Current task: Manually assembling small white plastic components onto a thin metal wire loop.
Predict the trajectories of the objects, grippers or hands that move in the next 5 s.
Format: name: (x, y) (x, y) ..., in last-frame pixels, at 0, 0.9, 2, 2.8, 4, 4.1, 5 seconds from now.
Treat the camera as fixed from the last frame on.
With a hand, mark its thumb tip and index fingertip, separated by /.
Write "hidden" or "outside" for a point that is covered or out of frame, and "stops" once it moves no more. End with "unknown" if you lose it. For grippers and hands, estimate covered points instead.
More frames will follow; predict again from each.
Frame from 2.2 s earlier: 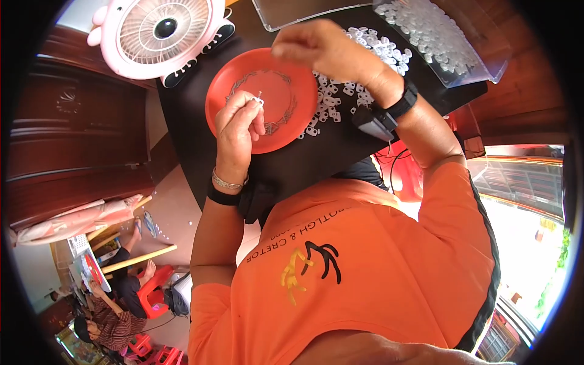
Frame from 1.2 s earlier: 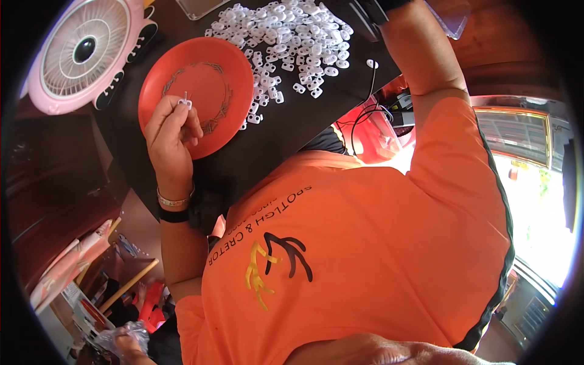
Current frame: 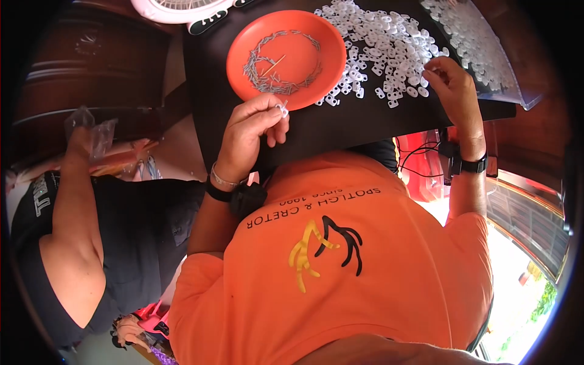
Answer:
small white plastic clip with holes: (282, 110) (289, 99) (303, 98) (301, 92) hidden hidden hidden
white oval plastic piece: (426, 72) (297, 96) (310, 85) (306, 91) (299, 101) (299, 102) hidden
thin metal pin: (286, 103) (291, 89) (305, 91) hidden hidden hidden hidden
left hand: (279, 111)/(286, 123) (279, 96)/(290, 110) (298, 95)/(301, 108) (298, 91)/(306, 103) (281, 98)/(292, 113) (282, 95)/(292, 113) (260, 83)/(276, 94)
right hand: (426, 73)/(427, 68) (303, 94)/(299, 89) (320, 82)/(314, 78) (311, 104)/(306, 87) (296, 112)/(292, 99) (298, 112)/(295, 97) (373, 60)/(367, 53)

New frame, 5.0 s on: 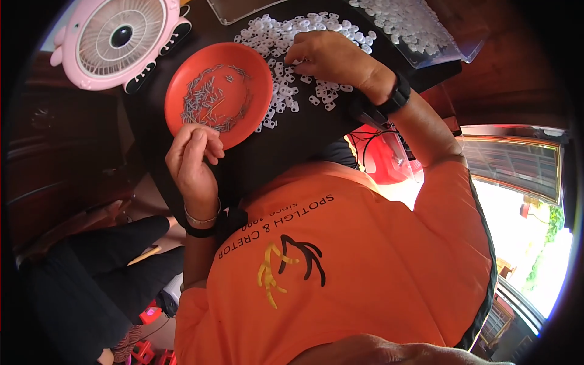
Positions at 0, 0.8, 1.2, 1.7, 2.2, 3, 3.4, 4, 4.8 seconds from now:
small white plastic clip with holes: hidden hidden hidden (220, 126) (202, 124) (172, 115) (174, 114) (192, 116) (207, 116)
left hand: (196, 130)/(214, 135) (216, 129)/(231, 137) (231, 119)/(244, 129) (212, 124)/(224, 131) (196, 123)/(209, 127) (166, 118)/(182, 119) (169, 116)/(182, 118) (188, 117)/(200, 124) (202, 118)/(212, 125)
right hand: (301, 68)/(293, 62) (290, 66)/(288, 62) (245, 125)/(242, 119) (268, 72)/(260, 64) (271, 48)/(266, 42) (263, 69)/(257, 64) (228, 82)/(223, 79) (203, 95)/(211, 94) (203, 110)/(212, 104)

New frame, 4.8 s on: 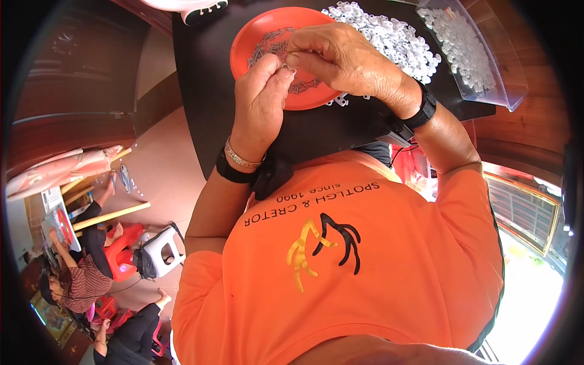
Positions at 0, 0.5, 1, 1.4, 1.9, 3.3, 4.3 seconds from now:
white oval plastic piece: hidden (329, 56) (325, 54) (311, 46) (301, 51) (295, 61) (291, 63)
right hand: (292, 61)/(300, 59) (336, 25)/(330, 24) (331, 56)/(326, 47) (316, 47)/(306, 41) (310, 52)/(304, 48) (309, 60)/(302, 55) (297, 83)/(294, 61)

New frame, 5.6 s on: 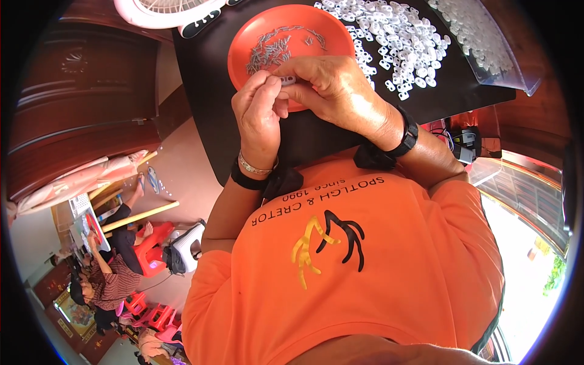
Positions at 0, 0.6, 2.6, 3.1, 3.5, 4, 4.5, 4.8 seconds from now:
white oval plastic piece: (287, 80) (481, 24) hidden hidden hidden hidden hidden hidden
small white plastic clip with holes: hidden hidden (322, 44) (283, 45) (269, 42) (265, 40) (265, 41) (273, 44)
left hand: (271, 77)/(284, 86) (264, 78)/(281, 87) (286, 45)/(307, 58) (271, 45)/(285, 49) (267, 43)/(276, 53) (260, 41)/(269, 49) (260, 42)/(272, 49) (268, 46)/(278, 55)
right hand: (285, 90)/(279, 74) outside (333, 35)/(326, 36) (292, 54)/(287, 38) (293, 46)/(282, 34) (303, 58)/(297, 53) (306, 35)/(297, 29) (304, 39)/(296, 38)

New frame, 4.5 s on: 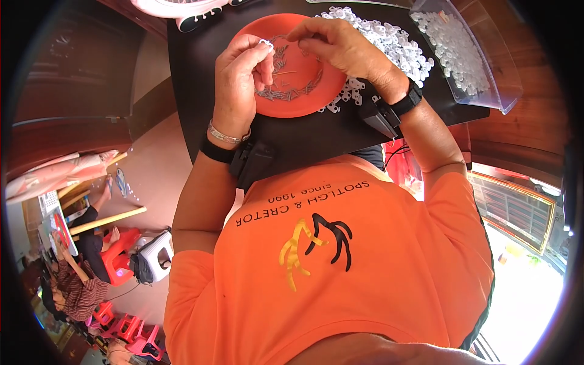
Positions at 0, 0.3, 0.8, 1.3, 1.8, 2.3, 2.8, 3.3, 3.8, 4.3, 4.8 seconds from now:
small white plastic clip with holes: (266, 45) (273, 49) (279, 53) (292, 64) (284, 57) (293, 66) (294, 67) (294, 68) (298, 71) (271, 55) (283, 61)
thin metal pin: hidden (295, 49) (298, 56) (296, 60) (298, 58) (300, 56) (302, 58) (300, 61) (300, 66) (294, 60) (288, 55)
left hand: (262, 45)/(271, 54) (269, 49)/(276, 60) (278, 54)/(281, 61) (289, 63)/(293, 73) (283, 58)/(285, 68) (293, 66)/(292, 76) (294, 67)/(292, 79) (295, 67)/(293, 80) (299, 70)/(297, 81) (268, 55)/(272, 66) (276, 60)/(282, 73)
right hand: (302, 45)/(294, 38) (301, 48)/(293, 46) (306, 56)/(295, 47) (299, 64)/(290, 59) (307, 49)/(298, 41) (304, 59)/(295, 53) (304, 63)/(298, 57) (304, 65)/(296, 59) (305, 67)/(295, 62) (358, 11)/(359, 8) (358, 36)/(358, 33)

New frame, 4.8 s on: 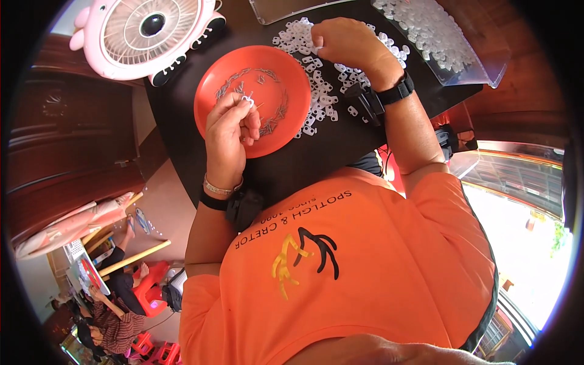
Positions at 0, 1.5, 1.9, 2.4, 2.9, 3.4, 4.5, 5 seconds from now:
white oval plastic piece: (317, 48) (255, 99) (255, 86) (254, 86) (250, 93) (251, 97) hidden (251, 97)
left hand: (241, 101)/(250, 112) (232, 97)/(244, 103) (238, 98)/(247, 108) (248, 102)/(253, 111) (246, 100)/(255, 109) (245, 97)/(258, 101) (236, 102)/(255, 106) (238, 95)/(254, 105)
right hand: (323, 46)/(322, 41) (263, 100)/(259, 95) (261, 83)/(254, 80) (261, 84)/(254, 82) (259, 103)/(251, 92) (259, 111)/(247, 93) (252, 114)/(247, 102) (253, 108)/(246, 95)

